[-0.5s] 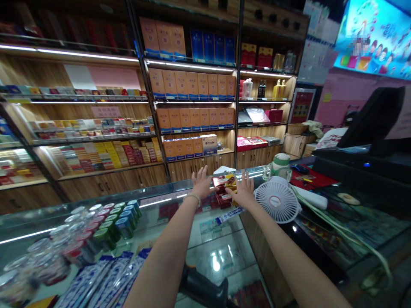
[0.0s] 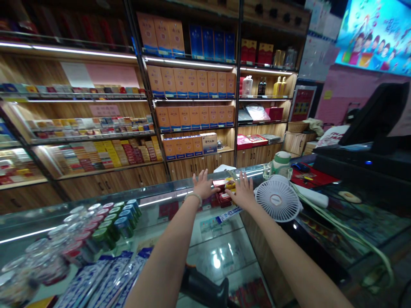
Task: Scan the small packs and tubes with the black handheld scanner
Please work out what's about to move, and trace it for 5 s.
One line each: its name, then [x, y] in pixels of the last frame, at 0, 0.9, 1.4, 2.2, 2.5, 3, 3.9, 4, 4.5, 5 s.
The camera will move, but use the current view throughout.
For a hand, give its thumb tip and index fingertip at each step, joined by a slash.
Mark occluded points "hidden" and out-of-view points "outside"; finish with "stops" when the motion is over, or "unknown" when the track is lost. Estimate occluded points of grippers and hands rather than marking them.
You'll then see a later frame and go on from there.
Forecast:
left hand: [220, 189]/[213, 184] [221, 194]/[220, 187] [213, 193]/[213, 177] [165, 224]/[167, 208] [139, 249]/[143, 231] [46, 304]/[60, 279] outside outside outside outside
right hand: [227, 190]/[234, 180] [226, 192]/[232, 182] [225, 191]/[228, 177] [192, 221]/[195, 204] [176, 237]/[181, 220] [120, 275]/[131, 252] outside outside outside outside

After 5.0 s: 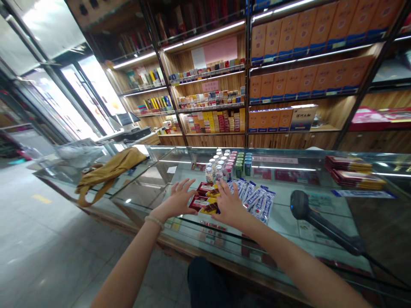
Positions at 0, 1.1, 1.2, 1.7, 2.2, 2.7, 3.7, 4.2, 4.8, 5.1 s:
red and yellow flat pack: [205, 204] [249, 173] [257, 172] [295, 168] [299, 159] [307, 163] [318, 172] [311, 163] [310, 167] [303, 165]
left hand: [195, 213]/[197, 195] [241, 179]/[236, 163] [247, 179]/[243, 160] [283, 175]/[279, 157] [286, 167]/[282, 151] [295, 175]/[299, 153] [313, 179]/[315, 158] [308, 177]/[293, 148] [298, 178]/[300, 158] [295, 177]/[296, 158]
right hand: [210, 214]/[215, 197] [258, 181]/[262, 166] [266, 180]/[269, 165] [305, 178]/[311, 161] [310, 169]/[315, 154] [310, 174]/[313, 157] [306, 177]/[309, 156] [313, 174]/[317, 157] [311, 176]/[314, 160] [305, 175]/[309, 157]

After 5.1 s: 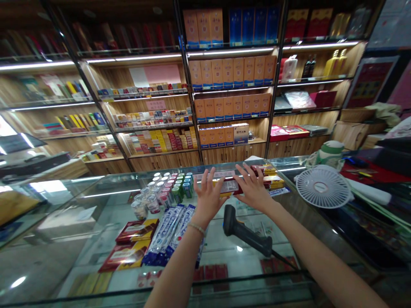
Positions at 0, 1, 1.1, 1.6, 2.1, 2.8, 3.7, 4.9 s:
black handheld barcode scanner: [246, 234] [239, 228] [238, 228] [249, 214] [250, 215] [240, 217] [237, 225] [245, 229]
red and yellow flat pack: [229, 186] [223, 186] [223, 186] [223, 185] [222, 185] [221, 184] [221, 184] [226, 188]
right hand: [235, 193]/[234, 176] [234, 234]/[240, 222] [235, 233]/[240, 223] [246, 224]/[246, 219] [246, 227]/[246, 217] [243, 224]/[242, 216] [234, 236]/[238, 222] [237, 194]/[237, 180]

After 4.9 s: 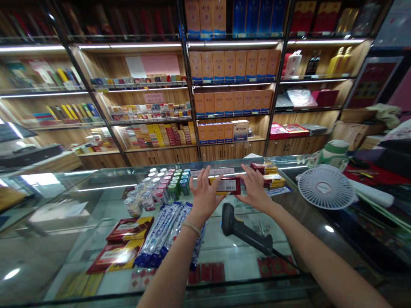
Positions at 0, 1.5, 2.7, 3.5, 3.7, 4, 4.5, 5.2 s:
red and yellow flat pack: [225, 186] [231, 182] [237, 178] [266, 166] [269, 167] [270, 172] stops
left hand: [224, 196]/[222, 176] [223, 184]/[223, 188] [223, 188]/[222, 172] [257, 175]/[249, 166] [260, 177]/[252, 168] [263, 181]/[256, 172] [263, 180]/[258, 173] [263, 180]/[261, 162]
right hand: [236, 193]/[237, 178] [237, 190]/[239, 173] [246, 185]/[248, 169] [277, 169]/[277, 166] [280, 173]/[279, 169] [279, 178]/[278, 176] [279, 178]/[279, 175] [277, 178]/[277, 171]

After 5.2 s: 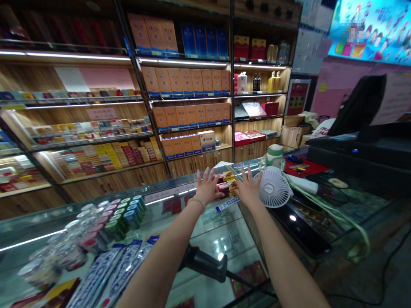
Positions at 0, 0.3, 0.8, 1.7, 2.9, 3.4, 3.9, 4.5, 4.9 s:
red and yellow flat pack: [46, 298] [46, 298] [46, 298] [46, 298] [46, 298] [46, 298] outside outside [92, 262]
left hand: [223, 194]/[220, 176] [212, 191]/[212, 173] [190, 194]/[188, 177] [99, 248]/[101, 222] outside outside outside outside [60, 297]/[45, 269]
right hand: [236, 190]/[235, 182] [226, 189]/[225, 174] [213, 193]/[213, 179] [154, 229]/[153, 210] outside/[64, 297] outside/[71, 305] outside/[67, 301] outside/[59, 277] [105, 274]/[108, 243]

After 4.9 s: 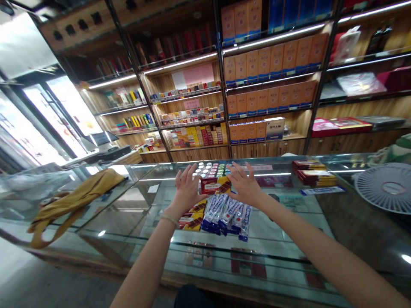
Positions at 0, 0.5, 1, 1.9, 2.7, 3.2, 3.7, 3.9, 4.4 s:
red and yellow flat pack: [216, 186] [248, 177] [267, 169] [280, 167] [285, 168] [290, 174] [286, 168] [287, 167] [283, 170]
left hand: [207, 195]/[201, 179] [235, 188]/[229, 172] [249, 180]/[244, 166] [265, 183]/[262, 162] [271, 179]/[265, 163] [280, 187]/[277, 169] [276, 186]/[259, 159] [272, 186]/[262, 161] [269, 188]/[267, 168]
right hand: [227, 193]/[226, 177] [257, 185]/[255, 169] [272, 179]/[272, 164] [282, 180]/[284, 165] [283, 177]/[282, 161] [278, 186]/[275, 168] [281, 183]/[282, 166] [282, 182]/[283, 166] [280, 185]/[279, 169]

